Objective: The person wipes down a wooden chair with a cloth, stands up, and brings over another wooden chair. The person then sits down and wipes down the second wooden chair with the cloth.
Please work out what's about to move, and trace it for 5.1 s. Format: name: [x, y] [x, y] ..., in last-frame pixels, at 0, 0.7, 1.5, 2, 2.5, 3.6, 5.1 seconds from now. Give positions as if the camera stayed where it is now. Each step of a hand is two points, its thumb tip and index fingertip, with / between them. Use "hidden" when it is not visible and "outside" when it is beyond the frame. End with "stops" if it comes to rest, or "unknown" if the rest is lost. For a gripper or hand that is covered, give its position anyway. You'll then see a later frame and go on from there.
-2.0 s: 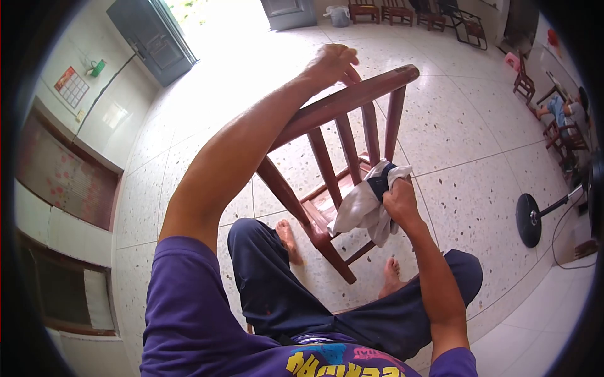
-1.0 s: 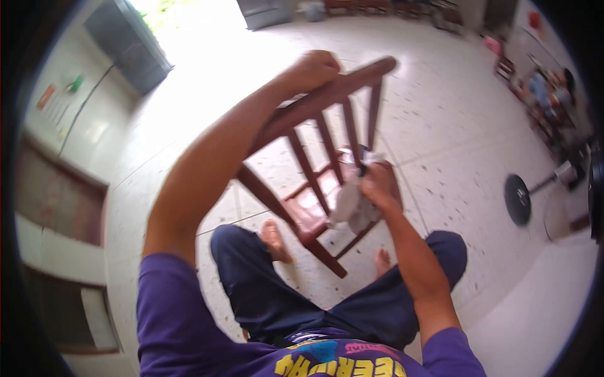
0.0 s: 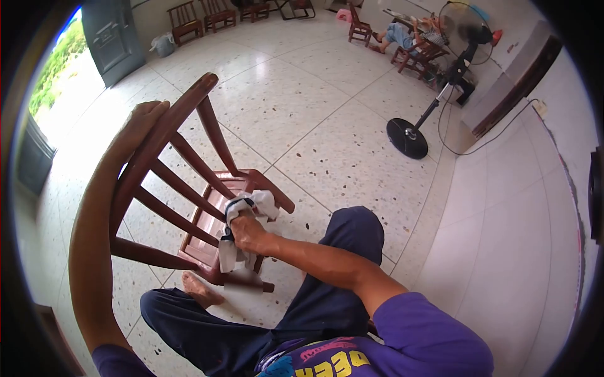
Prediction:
red-brown wooden chair: [208, 207] [212, 202] [213, 207] [212, 208] [250, 193] [252, 199] [375, 166]
white and navy cloth: [243, 221] [237, 277] [258, 264] [237, 263] [231, 310] [210, 327] [136, 348]
left hand: [165, 103]/[163, 121] [190, 116]/[183, 121] [211, 157]/[211, 148] [197, 163]/[186, 128] [225, 334]/[188, 280] [195, 328]/[188, 324] [115, 312]/[119, 308]
right hand: [235, 232]/[236, 227] [229, 269]/[222, 258] [245, 258]/[244, 247] [238, 256]/[235, 244] [211, 275]/[193, 250] [255, 188]/[239, 193] [440, 136]/[439, 141]

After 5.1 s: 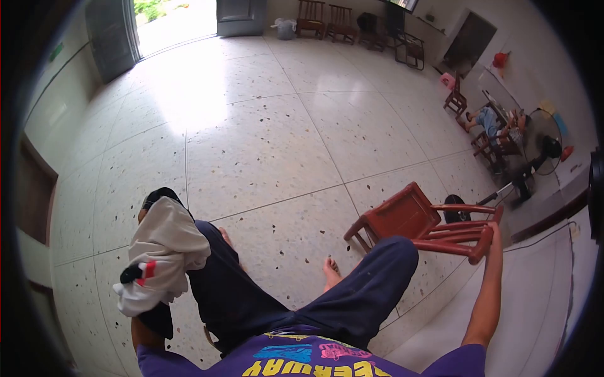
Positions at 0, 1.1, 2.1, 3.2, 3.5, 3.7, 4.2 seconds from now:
red-brown wooden chair: [427, 226] [444, 265] stops
white and navy cloth: [162, 259] [215, 262] [217, 211] [285, 25] outside outside [300, 24]
left hand: [167, 216]/[173, 215] [223, 267]/[228, 227] [230, 215]/[228, 186] [276, 20]/[277, 21] [268, 11]/[264, 20] [264, 40]/[266, 41] [274, 28]/[278, 34]
right hand: [490, 220]/[488, 224] [400, 246]/[403, 229] [343, 231]/[345, 230] [294, 21]/[287, 33] outside outside [311, 16]/[314, 21]

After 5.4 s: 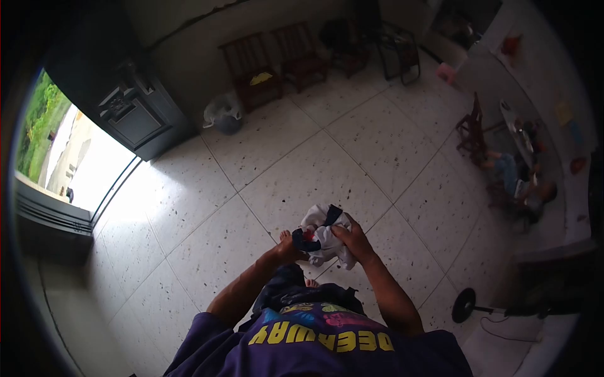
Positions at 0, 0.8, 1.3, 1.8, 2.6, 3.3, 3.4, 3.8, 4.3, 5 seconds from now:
white and navy cloth: [324, 236] [316, 134] [344, 124] [340, 103] [334, 76] [303, 79] [301, 74] [293, 72] [278, 85] [270, 126]
red-brown wooden chair: [301, 60] [301, 60] [301, 60] [301, 60] [301, 60] [300, 60] [301, 61] [308, 56] [319, 63] [324, 79]
left hand: [310, 250]/[310, 235] [297, 123]/[291, 130] [213, 150]/[215, 156] [246, 80]/[245, 83] [263, 56]/[262, 59] [277, 32]/[271, 31] [278, 35]/[272, 34] [298, 31]/[295, 33] [318, 38]/[315, 39] [310, 57]/[311, 56]
right hand: [335, 228]/[332, 219] [330, 126]/[321, 129] [344, 115]/[352, 122] [310, 139]/[321, 148] [332, 72]/[342, 77] [296, 75]/[298, 84] [295, 70]/[295, 79] [289, 66]/[285, 76] [276, 77]/[274, 90] [278, 122]/[275, 136]

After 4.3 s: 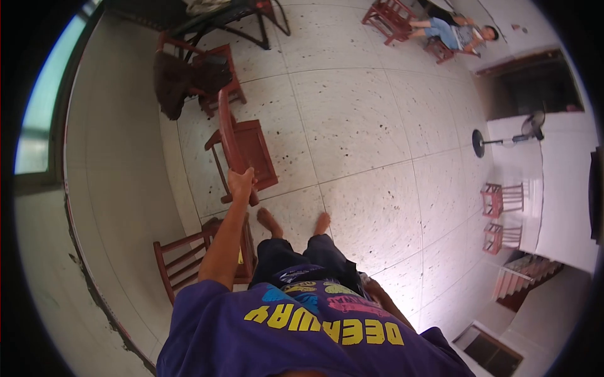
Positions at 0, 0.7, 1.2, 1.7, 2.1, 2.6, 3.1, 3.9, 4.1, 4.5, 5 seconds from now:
white and navy cloth: [364, 281] [393, 289] [351, 296] [379, 308] [403, 315] [399, 323] [449, 304] [498, 276] [495, 263] [504, 253] [520, 239]
red-brown wooden chair: [241, 154] [287, 167] [293, 158] [367, 166] [417, 187] [437, 196] [454, 196] [464, 199] [467, 196] [475, 203] [487, 207]
left hand: [252, 168]/[243, 168] [300, 207]/[295, 203] [319, 182]/[312, 174] [406, 189]/[402, 185] [454, 207]/[452, 205] [475, 216]/[474, 216] [489, 213]/[488, 213] [498, 206]/[497, 207] [499, 202]/[499, 203] [502, 208]/[502, 210] [507, 220]/[507, 220]
right hand: [354, 284]/[360, 283] [398, 283]/[396, 283] [347, 295]/[348, 296] [383, 300]/[377, 302] [409, 314]/[404, 314] [405, 322]/[398, 326] [443, 296]/[434, 297] [500, 275]/[497, 272] [498, 261]/[493, 260] [506, 250]/[503, 250] [521, 236]/[518, 234]

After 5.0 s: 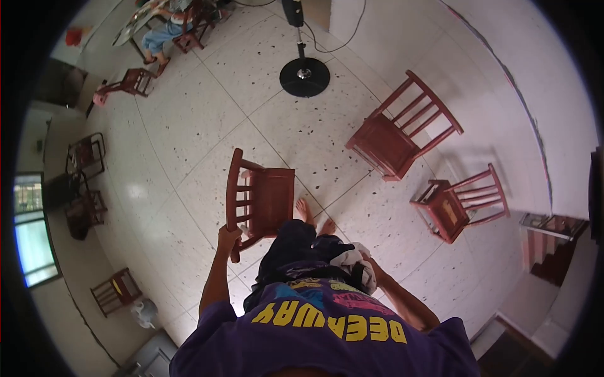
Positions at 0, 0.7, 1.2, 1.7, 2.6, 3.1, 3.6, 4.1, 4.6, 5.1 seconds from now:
white and navy cloth: [354, 266] [359, 187] [372, 136] [387, 130] [306, 178] [301, 165] [291, 141] [297, 143] [313, 148] [311, 147]
red-brown wooden chair: [260, 201] [240, 182] [243, 163] [247, 182] [269, 202] [279, 194] [304, 188] [322, 183] [315, 197] [316, 198]
left hand: [240, 231]/[239, 232] [226, 205]/[228, 205] [234, 191]/[235, 189] [242, 204]/[242, 204] [251, 226]/[240, 228] [256, 220]/[244, 225] [298, 218]/[289, 221] [325, 207]/[318, 212] [337, 224]/[336, 231] [372, 209]/[379, 214]
right hand: [354, 257]/[341, 250] [353, 179]/[352, 186] [367, 139]/[377, 142] [375, 121]/[382, 121] [312, 174]/[311, 175] [305, 172]/[301, 172] [296, 152]/[287, 150] [298, 155]/[288, 153] [310, 162]/[299, 160] [312, 161]/[301, 158]

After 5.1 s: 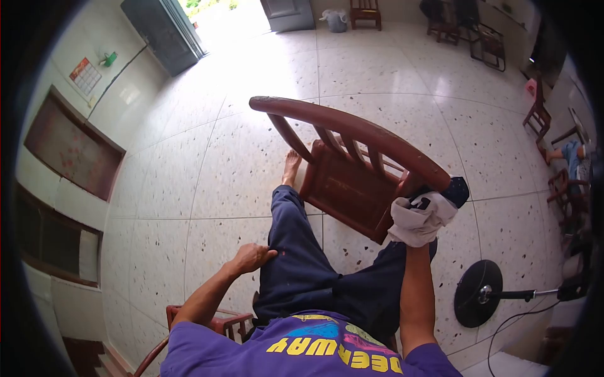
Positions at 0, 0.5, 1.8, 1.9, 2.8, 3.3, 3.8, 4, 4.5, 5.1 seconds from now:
white and navy cloth: [427, 213] [426, 212] [426, 119] [424, 119] [420, 134] [416, 134] [321, 216] [340, 216] [322, 135] [348, 208]
red-brown wooden chair: [351, 172] [354, 173] [349, 167] [347, 169] [348, 176] [341, 179] [310, 176] [305, 183] [298, 179] [310, 183]
left hand: [276, 252]/[264, 257] [259, 271]/[255, 269] [410, 111]/[401, 92] [408, 107]/[397, 91] [405, 106]/[393, 95] [398, 126]/[387, 116] [290, 222]/[302, 154] [247, 188]/[249, 163] [255, 197]/[257, 193] [252, 190]/[256, 192]
right hand: [407, 199]/[419, 188] [406, 192]/[420, 180] [422, 255]/[435, 234] [398, 294]/[405, 269] [381, 316]/[376, 305] [445, 270]/[443, 255] [327, 234]/[322, 190] [347, 221]/[350, 191] [324, 135]/[330, 117] [355, 206]/[352, 195]

